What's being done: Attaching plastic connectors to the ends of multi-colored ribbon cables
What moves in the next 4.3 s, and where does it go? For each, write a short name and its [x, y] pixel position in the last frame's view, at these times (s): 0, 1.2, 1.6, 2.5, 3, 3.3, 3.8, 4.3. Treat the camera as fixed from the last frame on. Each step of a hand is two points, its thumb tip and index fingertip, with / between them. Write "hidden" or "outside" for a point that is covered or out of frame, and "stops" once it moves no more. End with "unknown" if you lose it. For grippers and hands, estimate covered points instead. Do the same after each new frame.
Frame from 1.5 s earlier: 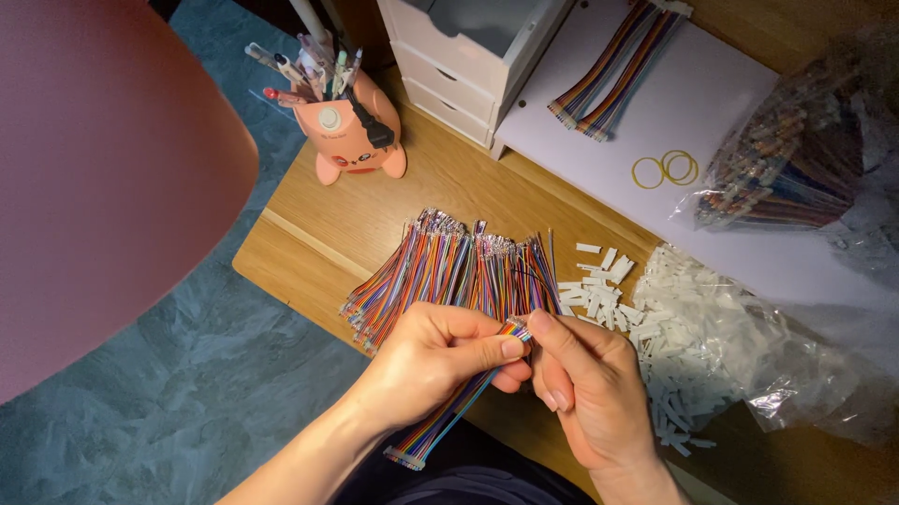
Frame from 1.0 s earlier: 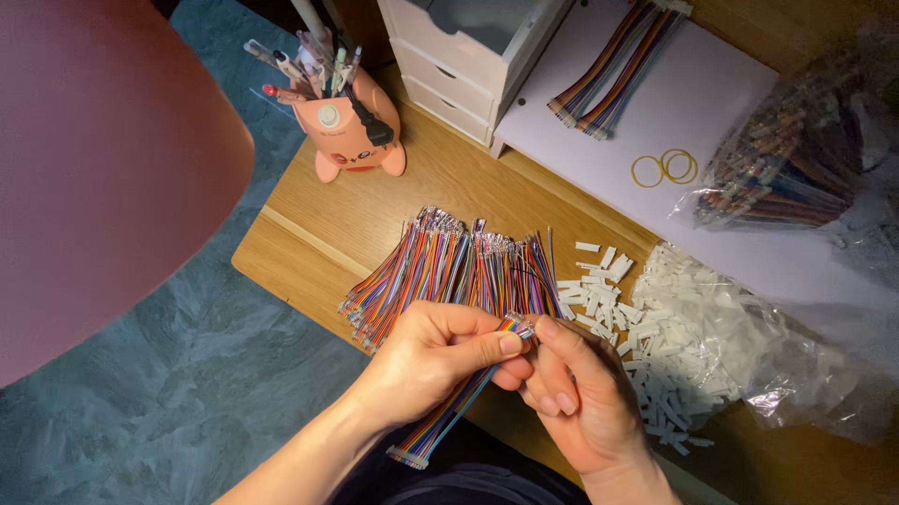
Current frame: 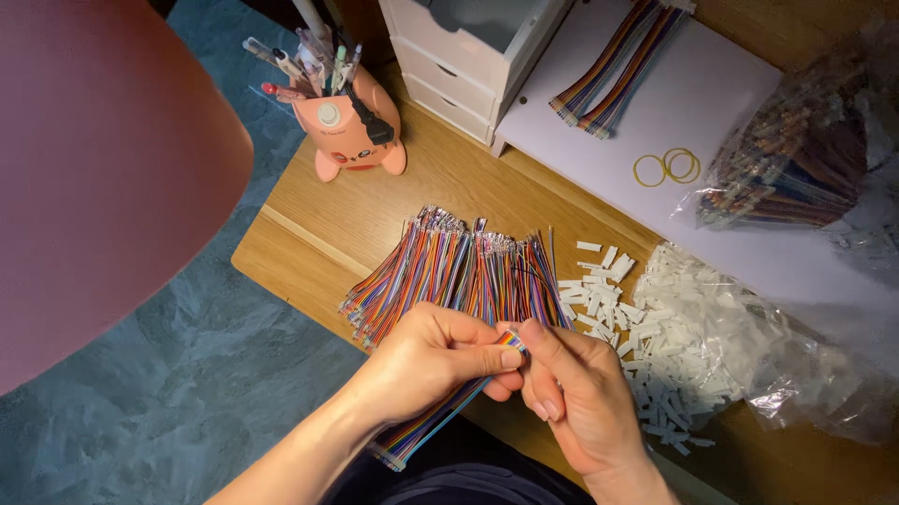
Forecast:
rainbow ribbon cable: [452, 400] [433, 388] [440, 391] [429, 377] [427, 378] [427, 378] [424, 385] [417, 382]
handful of white plastic connectors: hidden [549, 376] [563, 373] [577, 390] [576, 383] [574, 379] [572, 371] [558, 376]
white plastic connector: hidden [534, 340] [527, 353] [522, 362] [518, 366] [516, 362] [520, 365] [509, 370]
left hand: [520, 356]/[519, 374] [497, 365]/[505, 379] [507, 395]/[508, 410] [500, 373]/[493, 390] [498, 377]/[483, 391] [501, 374]/[485, 389] [504, 366]/[493, 394] [495, 364]/[478, 393]
right hand: [530, 325]/[536, 374] [530, 345]/[507, 322] [516, 361]/[514, 360] [535, 366]/[511, 350] [528, 367]/[511, 356] [525, 361]/[513, 355] [524, 366]/[514, 356] [510, 370]/[505, 363]

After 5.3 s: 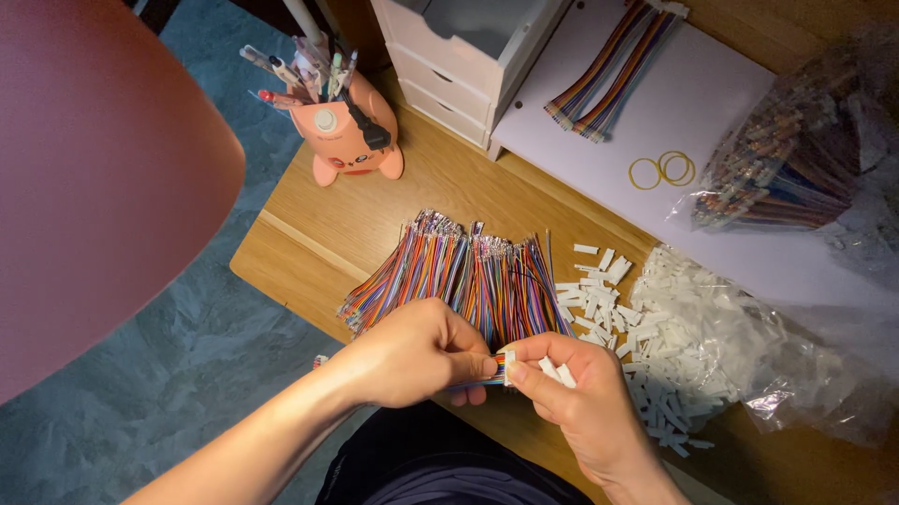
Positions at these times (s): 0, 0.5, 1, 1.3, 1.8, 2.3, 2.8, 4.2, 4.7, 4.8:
rainbow ribbon cable: [414, 373] [409, 367] [415, 370] [452, 345] [587, 68] stops
rainbow ribbon cable: hidden hidden hidden hidden hidden hidden hidden [544, 327] [550, 370] [540, 353]
handful of white plastic connectors: [558, 373] [553, 363] [554, 364] [584, 353] [579, 349] [575, 345] [624, 360] hidden hidden hidden
white plastic connector: [508, 368] [502, 353] [504, 351] [538, 338] outside stops
left hand: [496, 369]/[477, 400] [491, 358]/[467, 370] [500, 363]/[468, 374] [458, 350]/[450, 358] [562, 159]/[538, 110] [517, 375]/[490, 371] [550, 394]/[533, 355] [558, 398]/[537, 375] [555, 423]/[569, 437] [547, 403]/[553, 428]
right hand: [509, 370]/[505, 364] [506, 356]/[501, 346] [509, 353]/[504, 344] [541, 345]/[534, 330] [583, 313]/[565, 309] [567, 347]/[575, 346] [611, 336]/[601, 342] [556, 368]/[578, 399] [567, 437]/[564, 457] [552, 432]/[557, 457]

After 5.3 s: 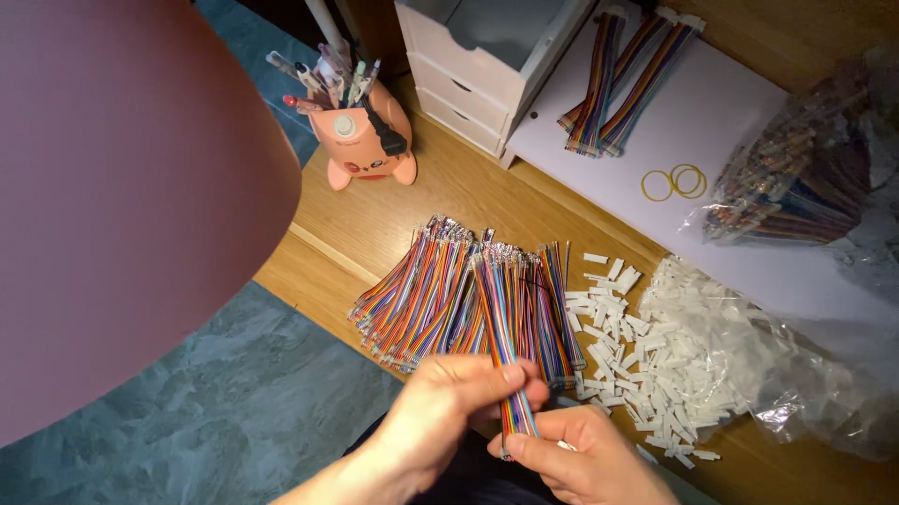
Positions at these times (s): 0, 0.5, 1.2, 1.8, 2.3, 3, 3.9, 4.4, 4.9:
rainbow ribbon cable: [501, 351] [487, 407] [485, 427] [475, 426] [468, 419] [448, 408] [436, 408] stops
handful of white plastic connectors: [566, 446] hidden hidden hidden hidden [567, 394] [574, 423] stops
white plastic connector: hidden hidden hidden hidden hidden [545, 358] [532, 392] stops
left hand: [522, 372]/[535, 381] [543, 351]/[546, 368] [545, 382]/[549, 398] [537, 378]/[545, 394] [534, 376]/[537, 394] [519, 387]/[523, 403] [509, 408]/[506, 421] [509, 404]/[503, 420] [510, 404]/[489, 421]
right hand: [503, 445]/[487, 458] [564, 352]/[534, 368] [549, 347]/[520, 356] [552, 346]/[559, 392] [552, 345]/[514, 355] [545, 364]/[526, 340] [539, 398]/[521, 389] stops

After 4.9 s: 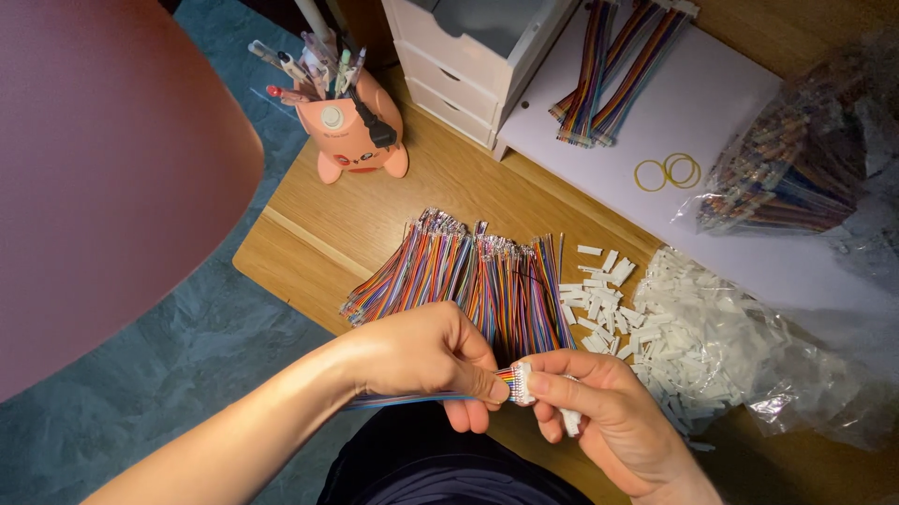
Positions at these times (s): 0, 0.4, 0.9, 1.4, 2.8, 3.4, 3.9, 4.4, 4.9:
rainbow ribbon cable: [428, 394] [430, 395] [423, 393] [422, 393] [424, 388] [483, 304] [615, 73] stops
rainbow ribbon cable: hidden hidden hidden hidden hidden hidden [554, 312] [560, 332] [534, 311]
handful of white plastic connectors: [570, 415] [573, 393] [558, 391] [557, 390] [550, 401] [592, 387] [592, 404] [592, 424] [592, 446]
white plastic connector: [523, 383] [521, 386] [508, 380] [506, 380] [510, 362] [574, 264] [655, 12] stops
left hand: [505, 396]/[484, 413] [503, 397]/[486, 412] [502, 386]/[482, 411] [493, 388]/[478, 414] [501, 373]/[476, 383] [489, 286]/[473, 304] [568, 211]/[571, 167] [561, 358]/[560, 380] [551, 386]/[550, 383]
right hand: [533, 385]/[517, 375] [527, 386]/[521, 384] [515, 381]/[507, 371] [510, 383]/[504, 374] [512, 363]/[504, 354] [570, 340]/[554, 350] [556, 366]/[567, 353] [585, 379]/[589, 394] [546, 401]/[550, 433]

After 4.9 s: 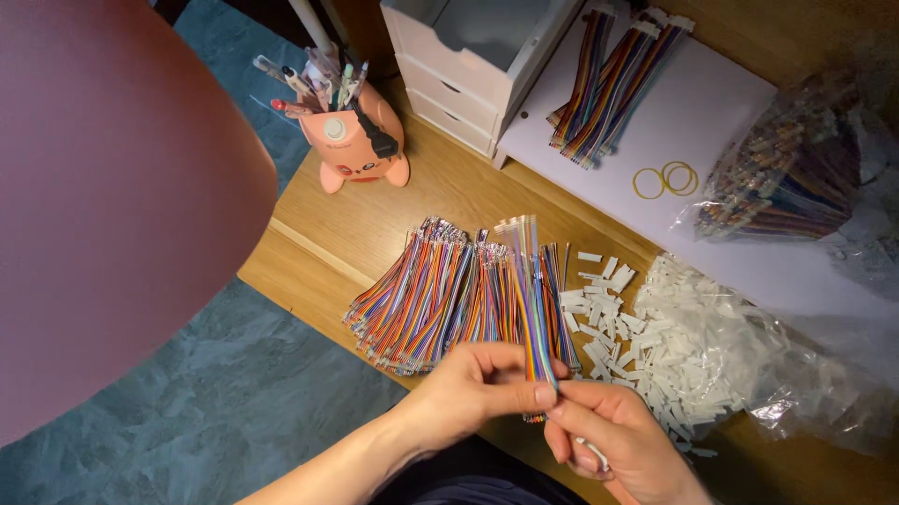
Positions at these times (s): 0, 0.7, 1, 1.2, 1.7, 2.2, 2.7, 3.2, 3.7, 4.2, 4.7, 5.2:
rainbow ribbon cable: [532, 317] [493, 389] [491, 422] [487, 417] [480, 417] [469, 413] [478, 409] [470, 405] [464, 398] [453, 412] [447, 407] [438, 411]
handful of white plastic connectors: [591, 452] hidden hidden hidden hidden hidden hidden hidden [584, 405] [560, 370] [568, 395] [574, 422]
white plastic connector: hidden hidden hidden hidden hidden hidden hidden hidden hidden [535, 367] [539, 388] [534, 399]
left hand: [550, 392]/[549, 389] [542, 338]/[549, 354] [555, 376]/[559, 393] [552, 374]/[557, 392] [552, 371]/[551, 390] [547, 372]/[547, 389] [547, 364]/[547, 386] [541, 364]/[548, 381] [530, 356]/[539, 365] [523, 393]/[533, 403] [521, 397]/[526, 412] [513, 406]/[510, 421]
right hand: [546, 407]/[549, 440] [560, 356]/[556, 408] [558, 335]/[529, 341] [563, 336]/[548, 360] [558, 335]/[523, 347] [559, 343]/[560, 390] [564, 338]/[527, 343] [566, 343]/[550, 386] [570, 345]/[569, 385] [544, 371]/[535, 349] [533, 402]/[520, 385] [544, 403]/[525, 391]

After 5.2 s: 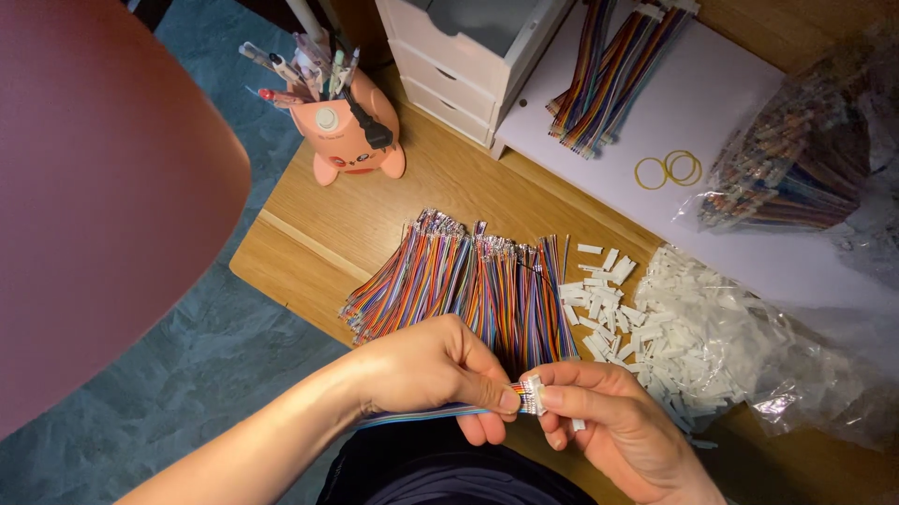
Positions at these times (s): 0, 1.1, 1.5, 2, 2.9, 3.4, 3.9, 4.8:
rainbow ribbon cable: [438, 408] [439, 404] [430, 413] [433, 396] [544, 179] [623, 78] stops
rainbow ribbon cable: hidden hidden hidden hidden [543, 320] [555, 316] [531, 368] [478, 319]
handful of white plastic connectors: [576, 418] [573, 388] [569, 408] [568, 387] [597, 374] hidden hidden hidden
white plastic connector: [535, 396] [527, 379] [520, 397] [528, 376] [614, 123] outside stops
left hand: [514, 404]/[511, 419] [520, 395]/[498, 413] [506, 408]/[493, 431] [511, 382]/[485, 397] [553, 187]/[557, 184] [572, 302]/[542, 329] [524, 393]/[553, 385] [467, 242]/[485, 239]
right hand: [546, 399]/[527, 387] [528, 384]/[524, 381] [522, 399]/[515, 396] [530, 377]/[520, 367] [556, 357]/[560, 357] [580, 369]/[586, 385] [558, 418]/[552, 446] [501, 403]/[486, 418]

